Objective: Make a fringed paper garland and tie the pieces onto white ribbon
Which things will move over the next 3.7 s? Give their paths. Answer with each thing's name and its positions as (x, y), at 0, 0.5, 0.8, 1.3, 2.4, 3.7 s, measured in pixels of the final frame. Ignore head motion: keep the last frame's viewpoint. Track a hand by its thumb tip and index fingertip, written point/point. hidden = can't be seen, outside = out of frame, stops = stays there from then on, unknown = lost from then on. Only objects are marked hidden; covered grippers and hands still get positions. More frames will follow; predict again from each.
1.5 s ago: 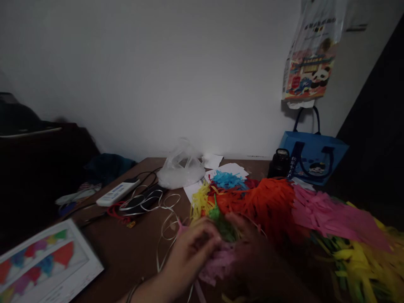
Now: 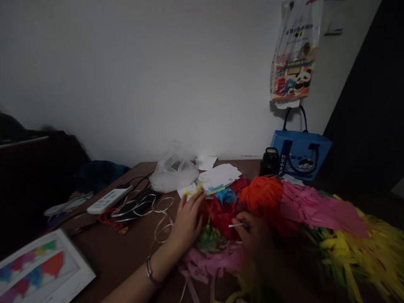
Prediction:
white ribbon: (235, 226) (161, 228) (258, 246) (256, 245) (240, 235) (219, 249)
dark red paper tassel: (220, 217) (219, 238) (222, 271) (221, 272) (219, 268) (217, 276)
left hand: (198, 214)/(208, 201) (219, 238)/(223, 236) (221, 253)/(226, 254) (225, 248)/(227, 255) (221, 240)/(224, 248) (218, 244)/(222, 250)
right hand: (232, 221)/(234, 231) (224, 245)/(222, 249) (228, 244)/(222, 245) (227, 243)/(221, 242) (230, 234)/(226, 234) (221, 247)/(225, 259)

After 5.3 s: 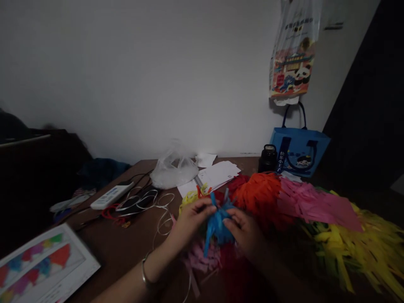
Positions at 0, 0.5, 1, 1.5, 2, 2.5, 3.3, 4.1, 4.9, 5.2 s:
white ribbon: (164, 221) (240, 206) (229, 232) (163, 226) (231, 212) (226, 222) (222, 224) (199, 199) (202, 246) (206, 250)
dark red paper tassel: (235, 269) (235, 269) (235, 269) (235, 269) (235, 269) (235, 269) (235, 269) (257, 257) hidden hidden
blue paper tassel: (219, 223) (191, 188) (214, 239) (216, 240) (214, 236) (214, 235) (210, 234) (233, 243) (239, 230) (239, 230)
blue paper tassel: (221, 215) (198, 192) (183, 185) stops
orange paper tassel: (200, 197) (200, 197) (200, 197) (200, 197) (200, 197) (200, 197) (200, 197) (200, 197) (203, 197) (184, 186)
left hand: (216, 205)/(214, 204) (176, 185)/(176, 187) (228, 239)/(226, 233) (228, 240)/(226, 239) (221, 223)/(216, 219) (221, 230)/(217, 228) (224, 235)/(221, 235) (159, 188)/(166, 194) (202, 188)/(200, 185) (159, 171)/(160, 173)
right hand: (225, 218)/(224, 220) (241, 204)/(237, 212) (230, 231)/(222, 223) (230, 233)/(222, 232) (233, 217)/(235, 232) (225, 226)/(233, 243) (223, 231)/(229, 245) (256, 213)/(251, 204) (215, 256)/(217, 256) (215, 258)/(216, 265)

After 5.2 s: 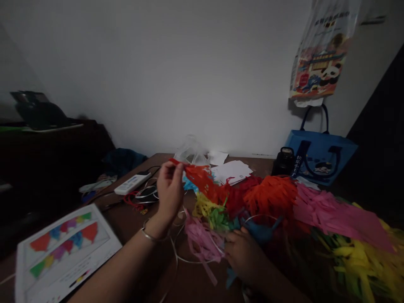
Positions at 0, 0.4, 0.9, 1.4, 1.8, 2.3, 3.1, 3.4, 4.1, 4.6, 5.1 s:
white ribbon: (218, 246) (251, 220) (226, 225) (233, 218) (238, 219) (248, 216) (232, 228) (226, 242) (241, 217) (238, 220) (231, 229)
orange paper tassel: (202, 181) (203, 246) (218, 260) (220, 265) (220, 269) (220, 266) (219, 273) (219, 276) (223, 266) (225, 266) (220, 260)
left hand: (181, 164)/(181, 166) (223, 227)/(218, 223) (232, 225)/(232, 234) (234, 241)/(235, 249) (235, 254)/(238, 258) (230, 239)/(230, 247) (226, 227)/(232, 236) (222, 227)/(234, 228) (232, 238)/(230, 250) (231, 243)/(231, 251) (228, 231)/(227, 240)
right hand: (226, 255)/(227, 262) (233, 240)/(234, 245) (236, 234)/(237, 242) (234, 229)/(236, 235) (231, 245)/(227, 240) (235, 234)/(233, 236) (228, 247)/(232, 252) (224, 257)/(226, 265) (236, 233)/(234, 235) (235, 230)/(237, 236) (232, 233)/(239, 253)

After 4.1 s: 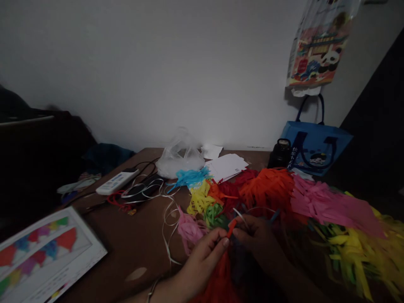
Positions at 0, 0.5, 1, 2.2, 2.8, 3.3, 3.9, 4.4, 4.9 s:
white ribbon: (239, 214) (236, 217) (228, 227) (222, 227) (242, 235) (255, 208) (245, 213) (245, 212) (232, 227)
orange paper tassel: (221, 271) (223, 270) (217, 266) (235, 272) (259, 298) (276, 285) (260, 281) (254, 293) (254, 293)
green paper tassel: (215, 215) (215, 215) (215, 215) (215, 215) (215, 215) (215, 215) (218, 216) (224, 221) (234, 253)
left hand: (229, 238)/(227, 249) (229, 242)/(229, 250) (225, 231)/(224, 240) (210, 217)/(207, 225) (235, 219)/(236, 230) (216, 188)/(215, 191) (211, 206)/(219, 203) (208, 213)/(219, 210) (225, 240)/(238, 232)
right hand: (234, 231)/(231, 233) (233, 228)/(234, 233) (230, 232)/(238, 252) (236, 240)/(245, 250) (240, 243)/(234, 266) (266, 211)/(254, 224) (256, 214)/(248, 227) (251, 211)/(243, 217) (234, 227)/(238, 237)

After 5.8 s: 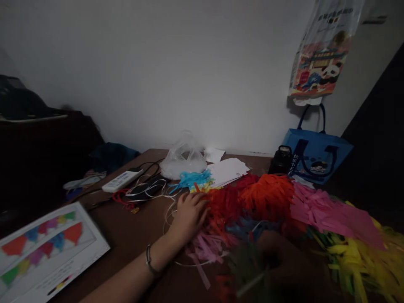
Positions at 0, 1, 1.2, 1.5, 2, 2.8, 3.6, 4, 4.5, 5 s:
white ribbon: (251, 284) (224, 228) (229, 224) (226, 222) (224, 225) (225, 225) (221, 231) (223, 237) (233, 224) (233, 226)
green paper tassel: (246, 265) (219, 272) (217, 268) (218, 269) (220, 272) (212, 270) (212, 272) (217, 273) (214, 263) (213, 262)
left hand: (210, 210)/(214, 207) (229, 243)/(232, 253) (229, 239)/(227, 248) (229, 239)/(226, 247) (233, 247)/(229, 248) (228, 236)/(228, 252) (229, 237)/(230, 253) (232, 245)/(233, 251) (226, 230)/(225, 244) (224, 229)/(224, 241)
right hand: (257, 283)/(258, 278) (230, 238)/(230, 247) (230, 237)/(227, 241) (231, 235)/(225, 239) (233, 236)/(229, 240) (231, 236)/(229, 242) (233, 239)/(229, 243) (232, 239)/(231, 245) (238, 224)/(236, 236) (242, 233)/(239, 247)

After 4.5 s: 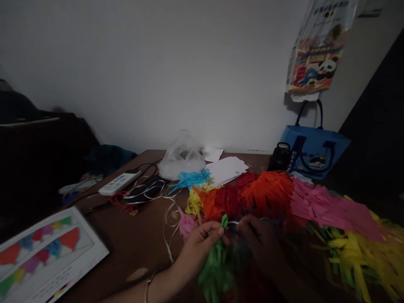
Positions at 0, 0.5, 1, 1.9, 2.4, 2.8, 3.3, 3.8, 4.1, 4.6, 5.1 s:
white ribbon: (234, 223) (234, 225) (233, 226) (214, 218) (198, 268) (241, 211) (244, 207) (240, 215) (233, 220) (233, 220) (234, 216)
green paper tassel: (216, 263) (215, 262) (216, 263) (234, 269) (238, 269) (238, 269) (240, 266) (241, 280) (241, 280) (241, 280) hidden
yellow paper tassel: (194, 202) (194, 202) (194, 202) (194, 202) (194, 202) (200, 198) (202, 196) (250, 247) (246, 253) (231, 262) (231, 267)
left hand: (227, 229)/(227, 243) (226, 229)/(226, 240) (225, 229)/(226, 240) (204, 211)/(204, 221) (208, 213)/(214, 210) (202, 221)/(202, 226) (197, 183)/(200, 182) (231, 264)/(249, 263) (230, 273)/(244, 266) (234, 243)/(231, 248) (233, 244)/(230, 248)
right hand: (239, 223)/(237, 235) (244, 232)/(241, 245) (243, 232)/(241, 246) (245, 229)/(247, 237) (239, 232)/(233, 249) (243, 227)/(236, 242) (247, 222)/(238, 233) (245, 226)/(240, 230) (242, 231)/(236, 235) (236, 232)/(233, 237) (235, 235)/(231, 238)

